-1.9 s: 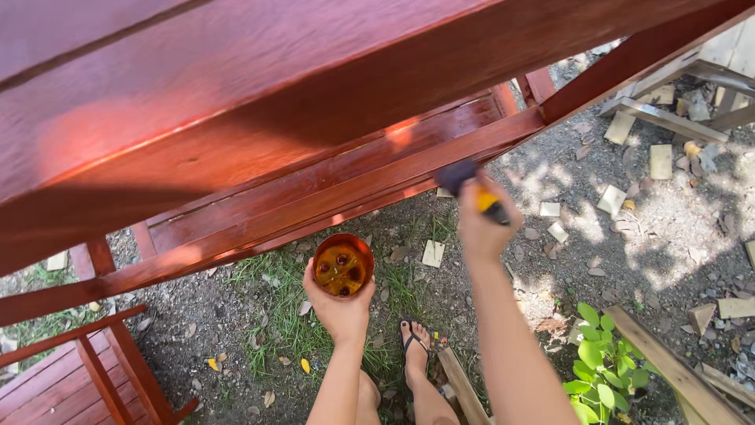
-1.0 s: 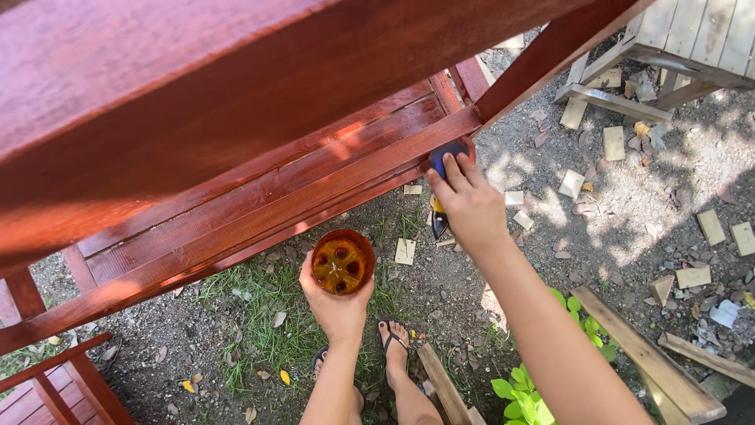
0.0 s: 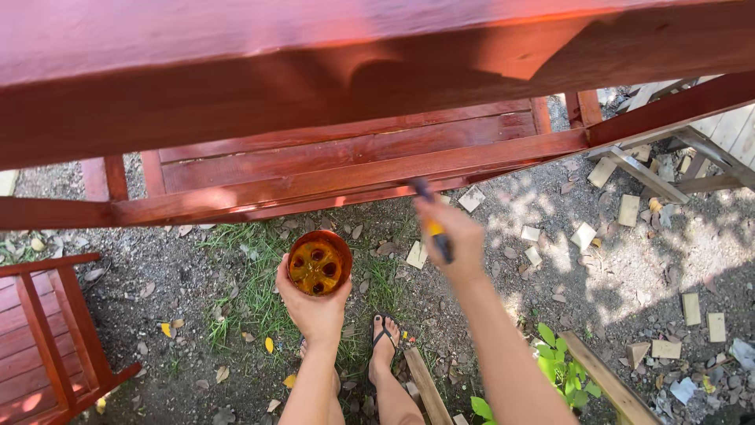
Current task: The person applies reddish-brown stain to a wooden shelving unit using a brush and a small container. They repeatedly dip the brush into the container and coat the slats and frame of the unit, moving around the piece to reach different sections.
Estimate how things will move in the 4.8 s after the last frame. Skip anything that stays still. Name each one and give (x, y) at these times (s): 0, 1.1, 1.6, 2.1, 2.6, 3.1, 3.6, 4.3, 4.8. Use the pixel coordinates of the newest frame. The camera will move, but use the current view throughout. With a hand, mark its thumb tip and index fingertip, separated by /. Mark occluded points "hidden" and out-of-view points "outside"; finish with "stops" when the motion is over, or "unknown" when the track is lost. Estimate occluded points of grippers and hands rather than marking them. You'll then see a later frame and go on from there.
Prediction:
cut plastic bottle stain container: (319, 263) (280, 283) (254, 292) (234, 296) (213, 300) (196, 293) (211, 283) (224, 249) (213, 250)
yellow and black handled paintbrush: (433, 222) (381, 216) (248, 237) (331, 212) (214, 218) (245, 220) (383, 178) (221, 129) (176, 119)
left hand: (347, 275)/(286, 256) (307, 291)/(243, 282) (284, 298)/(216, 294) (266, 295)/(192, 301) (246, 302)/(170, 307) (234, 301)/(150, 297) (251, 295)/(160, 279) (262, 252)/(182, 257) (250, 247)/(173, 265)
right hand: (425, 220)/(422, 205) (378, 220)/(364, 211) (266, 247)/(234, 235) (329, 214)/(314, 201) (220, 224)/(187, 213) (227, 219)/(226, 200) (369, 162)/(371, 147) (222, 125)/(218, 118) (176, 128)/(170, 120)

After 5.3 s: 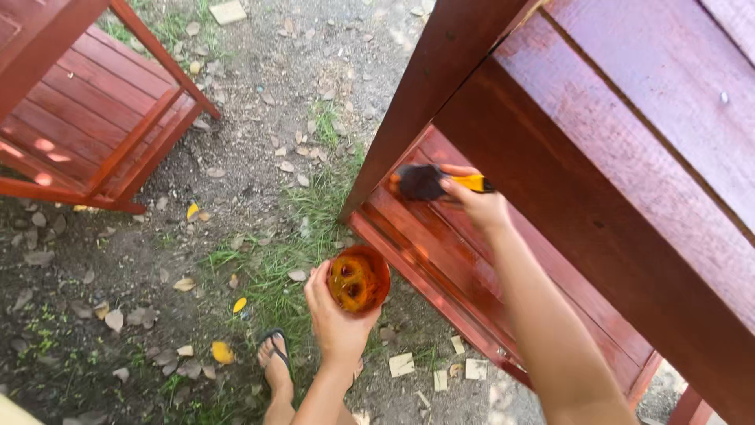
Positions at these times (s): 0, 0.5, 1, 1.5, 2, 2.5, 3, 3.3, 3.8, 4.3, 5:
cut plastic bottle stain container: (357, 280) (358, 276) (381, 297) (437, 331) (443, 325) (439, 323) (435, 317) (431, 320) (450, 336) (471, 346) (472, 351)
yellow and black handled paintbrush: (446, 183) (444, 175) (502, 218) (558, 267) (527, 280) (500, 256) (470, 236) (477, 238) (592, 302) (595, 318) (567, 319)
left hand: (377, 302)/(327, 261) (375, 300)/(326, 256) (400, 324)/(349, 280) (458, 345)/(404, 318) (465, 341)/(410, 314) (465, 340)/(405, 312) (459, 332)/(400, 309) (455, 332)/(395, 310) (473, 353)/(419, 322) (491, 364)/(442, 331) (490, 368)/(440, 337)
right hand: (451, 185)/(449, 173) (438, 173)/(437, 159) (497, 218)/(493, 204) (554, 270)/(545, 256) (518, 280)/(515, 270) (510, 265)/(491, 254) (486, 246)/(468, 238) (488, 244)/(466, 237) (587, 307)/(577, 294) (589, 322)/(582, 306) (566, 329)/(560, 318)

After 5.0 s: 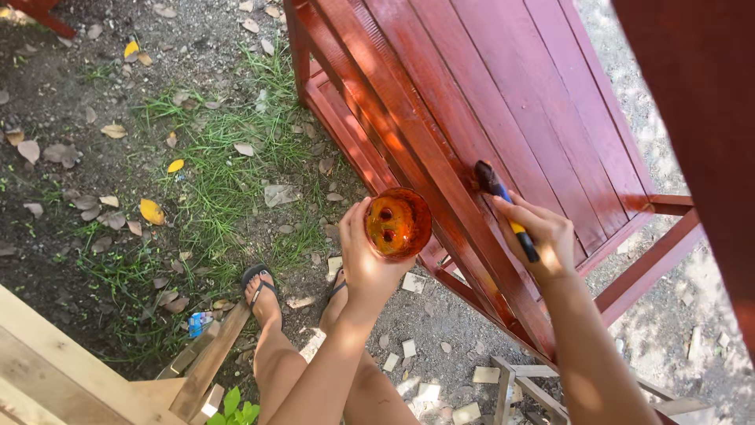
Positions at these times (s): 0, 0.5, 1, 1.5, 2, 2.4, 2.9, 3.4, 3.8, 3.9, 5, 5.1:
cut plastic bottle stain container: (398, 223) (398, 222) (409, 234) (428, 261) (391, 239) (348, 181) (368, 180) (352, 138) (336, 114) (331, 110) (294, 116) (290, 117)
yellow and black handled paintbrush: (507, 211) (518, 197) (553, 248) (534, 253) (507, 218) (468, 77) (547, 260) (531, 195) (445, 89) (419, 38) (405, 79) (403, 72)
left hand: (414, 247)/(366, 200) (419, 246)/(367, 201) (430, 255)/(380, 209) (438, 288)/(401, 231) (402, 271)/(366, 207) (362, 217)/(315, 150) (383, 213)/(340, 142) (371, 172)/(317, 109) (357, 153)/(298, 77) (350, 149)/(292, 69) (294, 161)/(272, 55) (288, 162)/(266, 60)
right hand: (503, 223)/(500, 208) (505, 198)/(505, 183) (536, 250)/(532, 239) (517, 250)/(524, 249) (497, 220)/(504, 221) (458, 74)/(461, 65) (555, 253)/(560, 251) (529, 190)/(532, 184) (438, 76)/(442, 69) (411, 27)/(415, 18) (445, 54)/(438, 65) (435, 59)/(428, 66)

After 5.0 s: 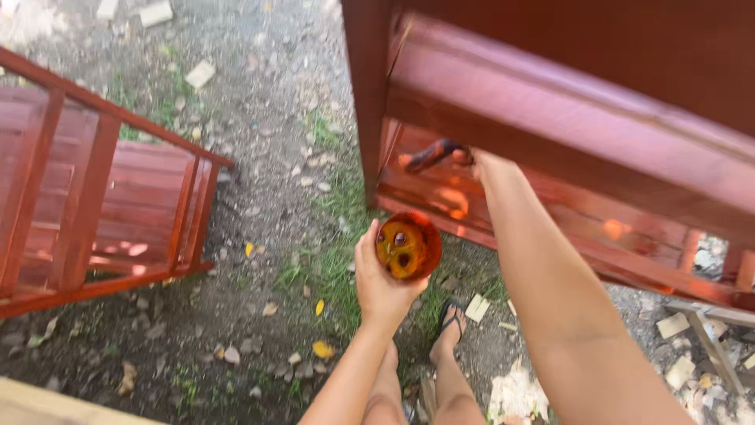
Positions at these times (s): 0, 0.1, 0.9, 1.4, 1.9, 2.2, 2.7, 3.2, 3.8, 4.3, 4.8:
cut plastic bottle stain container: (408, 246) (404, 246) (403, 241) (394, 233) (406, 224) (403, 220) (391, 238) (390, 242) (357, 227) (258, 203) (207, 181)
yellow and black handled paintbrush: (439, 152) (433, 148) (484, 219) (426, 240) (496, 188) (450, 158) (432, 152) (411, 157) (420, 211) (293, 209) (286, 191)
left hand: (425, 272)/(375, 220) (419, 274)/(370, 223) (427, 259)/(378, 219) (420, 252)/(397, 218) (426, 247)/(376, 205) (426, 245)/(373, 203) (408, 261)/(362, 221) (406, 265)/(362, 224) (388, 243)/(339, 210) (294, 213)/(254, 201) (246, 199)/(243, 179)
right hand: (457, 119)/(456, 127) (451, 126)/(448, 132) (463, 201)/(462, 205) (410, 241)/(415, 225) (492, 180)/(494, 175) (477, 136)/(469, 151) (459, 134)/(456, 145) (463, 113)/(461, 121) (403, 214)/(404, 203) (276, 212)/(282, 197) (260, 193)/(263, 185)

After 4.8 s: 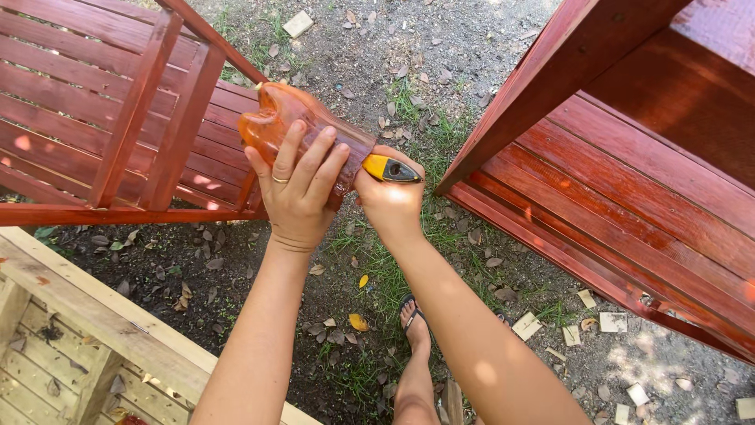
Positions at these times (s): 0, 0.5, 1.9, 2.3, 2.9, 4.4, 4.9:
cut plastic bottle stain container: (307, 139) (377, 163) (448, 245) (446, 244) (467, 244) (581, 303) (561, 296)
yellow and black handled paintbrush: (380, 166) (429, 188) (556, 147) (547, 165) (524, 158) (629, 206) (630, 186)
left hand: (338, 166)/(343, 145) (400, 183)/(378, 151) (468, 270)/(419, 221) (464, 271)/(419, 222) (484, 275)/(439, 221) (601, 331)/(549, 278) (584, 324)/(529, 277)
right hand: (353, 163)/(358, 155) (410, 193)/(416, 172) (595, 134)/(584, 143) (618, 123)/(605, 139) (532, 123)/(544, 121) (643, 174)/(635, 189) (638, 164)/(638, 175)

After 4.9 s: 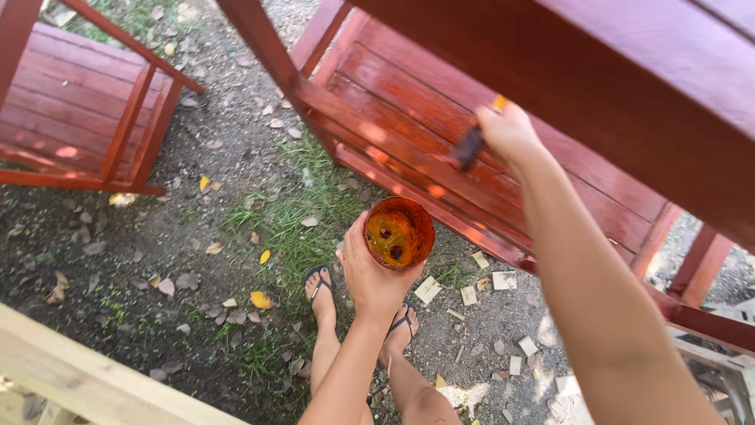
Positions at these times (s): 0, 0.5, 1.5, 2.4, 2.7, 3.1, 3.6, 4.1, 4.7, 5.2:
cut plastic bottle stain container: (399, 233) (437, 236) (527, 279) (540, 275) (551, 278) (555, 282) (566, 276) (534, 271) (501, 260) (511, 253)
yellow and black handled paintbrush: (478, 136) (566, 160) (636, 233) (651, 252) (647, 247) (676, 247) (686, 235) (677, 218) (584, 148) (603, 156)
left hand: (422, 259)/(367, 214) (461, 265)/(404, 217) (543, 311)/(495, 243) (558, 316)/(503, 243) (572, 318)/(511, 241) (577, 328)/(516, 247) (590, 317)/(521, 238) (557, 313)/(491, 237) (526, 298)/(461, 235) (534, 297)/(467, 223)
right hand: (481, 113)/(484, 125) (550, 173)/(563, 182) (616, 241)/(634, 223) (651, 267)/(663, 255) (654, 264)/(660, 253) (669, 265)/(673, 249) (674, 258)/(679, 246) (656, 235)/(655, 228) (570, 162)/(578, 168) (592, 167)/(604, 172)

